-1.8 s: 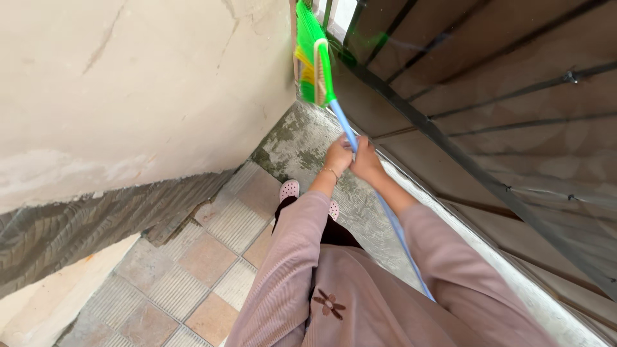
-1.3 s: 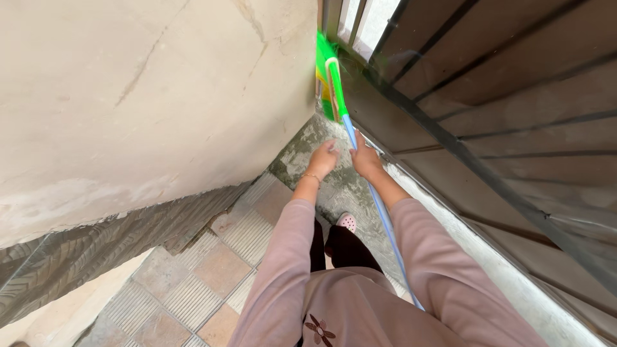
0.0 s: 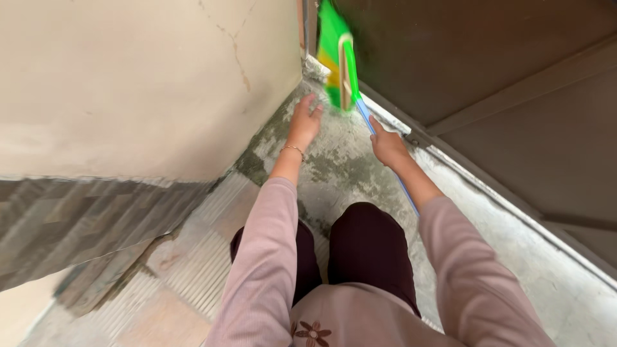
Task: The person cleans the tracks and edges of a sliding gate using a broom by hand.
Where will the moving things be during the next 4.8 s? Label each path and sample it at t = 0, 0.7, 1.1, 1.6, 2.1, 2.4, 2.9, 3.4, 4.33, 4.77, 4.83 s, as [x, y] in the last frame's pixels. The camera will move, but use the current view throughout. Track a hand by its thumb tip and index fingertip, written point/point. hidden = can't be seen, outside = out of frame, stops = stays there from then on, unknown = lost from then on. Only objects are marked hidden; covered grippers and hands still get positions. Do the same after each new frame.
green broom with blue handle: [367, 118] [367, 107] [371, 82] [362, 111] [405, 159] [362, 115] [397, 143] [353, 112] [583, 113] outside outside
left hand: [320, 107]/[313, 95] [314, 124]/[305, 115] [312, 123]/[302, 114] [311, 127]/[302, 117] [317, 128]/[309, 119] [325, 129]/[318, 117] [321, 130]/[314, 119] [324, 141]/[315, 128] unknown
right hand: [372, 138]/[372, 119] [372, 130]/[375, 105] [374, 110]/[379, 80] [368, 135]/[369, 114] [405, 186]/[409, 163] [366, 138]/[367, 117] [369, 80]/[375, 41] [355, 138]/[354, 111] [452, 119]/[450, 106] unknown

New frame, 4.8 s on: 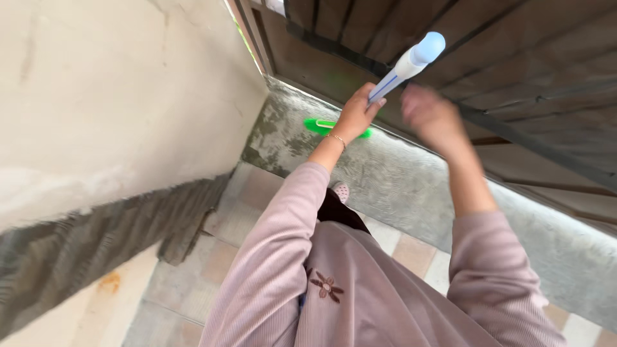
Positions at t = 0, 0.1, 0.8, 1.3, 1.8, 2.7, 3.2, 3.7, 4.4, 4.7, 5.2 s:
green broom with blue handle: [378, 93] [380, 97] [328, 57] [298, 13] [291, 28] [278, 0] [283, 6] [307, 5] [338, 49] [370, 76] [472, 180]
left hand: [383, 103]/[376, 99] [385, 103]/[377, 101] [341, 71]/[341, 70] [306, 23]/[295, 36] [310, 46]/[302, 54] [295, 19]/[283, 32] [302, 31]/[298, 29] [320, 20]/[308, 32] [348, 75]/[333, 76] [365, 107]/[358, 105] [462, 193]/[445, 187]
right hand: [409, 111]/[403, 99] [439, 86]/[426, 72] [307, 20]/[323, 26] outside outside outside outside outside [369, 3]/[383, 29] [492, 54]/[484, 83] outside/[608, 298]

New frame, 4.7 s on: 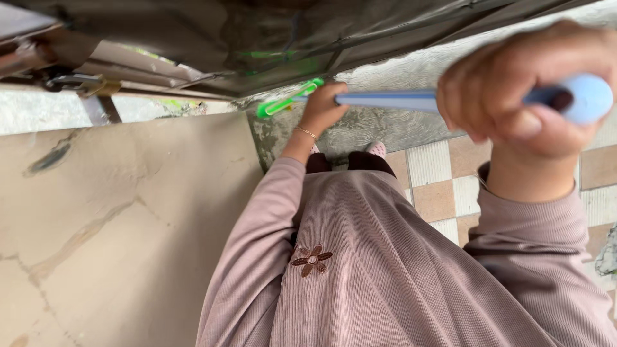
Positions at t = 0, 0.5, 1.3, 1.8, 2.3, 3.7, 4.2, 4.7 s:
green broom with blue handle: [345, 99] [511, 109] [522, 105] [468, 105] [388, 123] [281, 86] [203, 86] [202, 108]
left hand: [352, 97]/[344, 99] [500, 102]/[477, 106] [501, 87]/[477, 99] [446, 94]/[440, 97] [387, 104]/[374, 114] [268, 61]/[272, 80] [200, 57]/[203, 78] [204, 76]/[199, 80]
right hand: [497, 108]/[502, 125] outside outside outside [520, 159]/[510, 161] [356, 100]/[359, 85] [184, 72]/[204, 72] [164, 123]/[176, 116]

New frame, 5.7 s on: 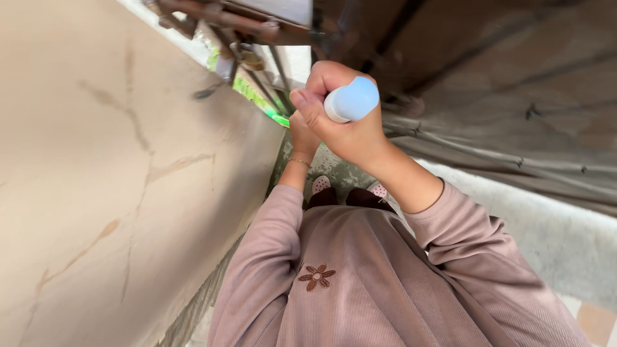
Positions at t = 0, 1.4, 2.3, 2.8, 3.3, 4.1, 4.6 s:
green broom with blue handle: [318, 114] [544, 311] outside outside outside outside outside
left hand: [324, 106]/[322, 107] [498, 266]/[483, 261] [567, 296]/[561, 287] outside outside outside outside
right hand: [298, 97]/[321, 110] outside outside outside outside outside outside

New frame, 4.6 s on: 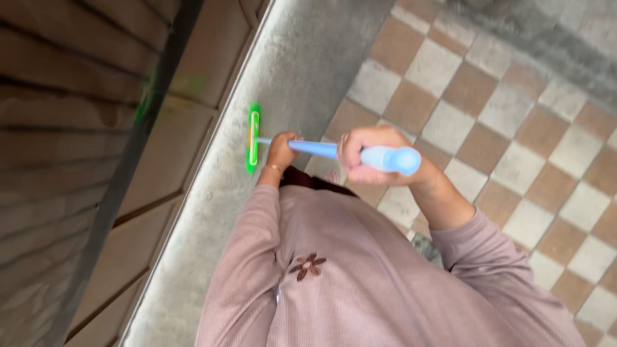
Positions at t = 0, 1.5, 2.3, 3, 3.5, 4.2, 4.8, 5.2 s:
green broom with blue handle: [299, 146] outside outside outside outside outside outside outside
left hand: [303, 141]/[294, 146] outside outside outside outside outside outside outside
right hand: [352, 180]/[362, 168] outside outside outside outside outside outside outside

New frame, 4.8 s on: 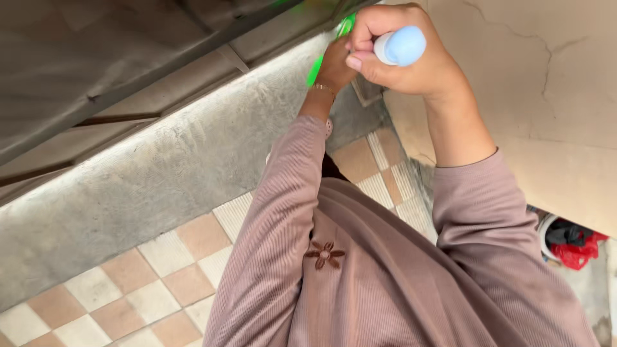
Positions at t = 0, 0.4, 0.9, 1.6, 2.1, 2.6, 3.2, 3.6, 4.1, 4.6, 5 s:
green broom with blue handle: [359, 46] [327, 117] [300, 103] [220, 139] [128, 206] [60, 230] [4, 230] outside outside outside outside
left hand: [368, 59]/[364, 50] [348, 92]/[345, 98] [316, 93]/[310, 85] [242, 105]/[244, 107] [156, 172]/[154, 178] [114, 170]/[124, 173] [45, 187]/[46, 196] outside/[7, 189] outside outside outside
right hand: [351, 71]/[374, 66] [356, 147]/[377, 144] [322, 121]/[334, 107] [185, 174]/[204, 157] [120, 244]/[130, 232] outside outside outside outside outside outside

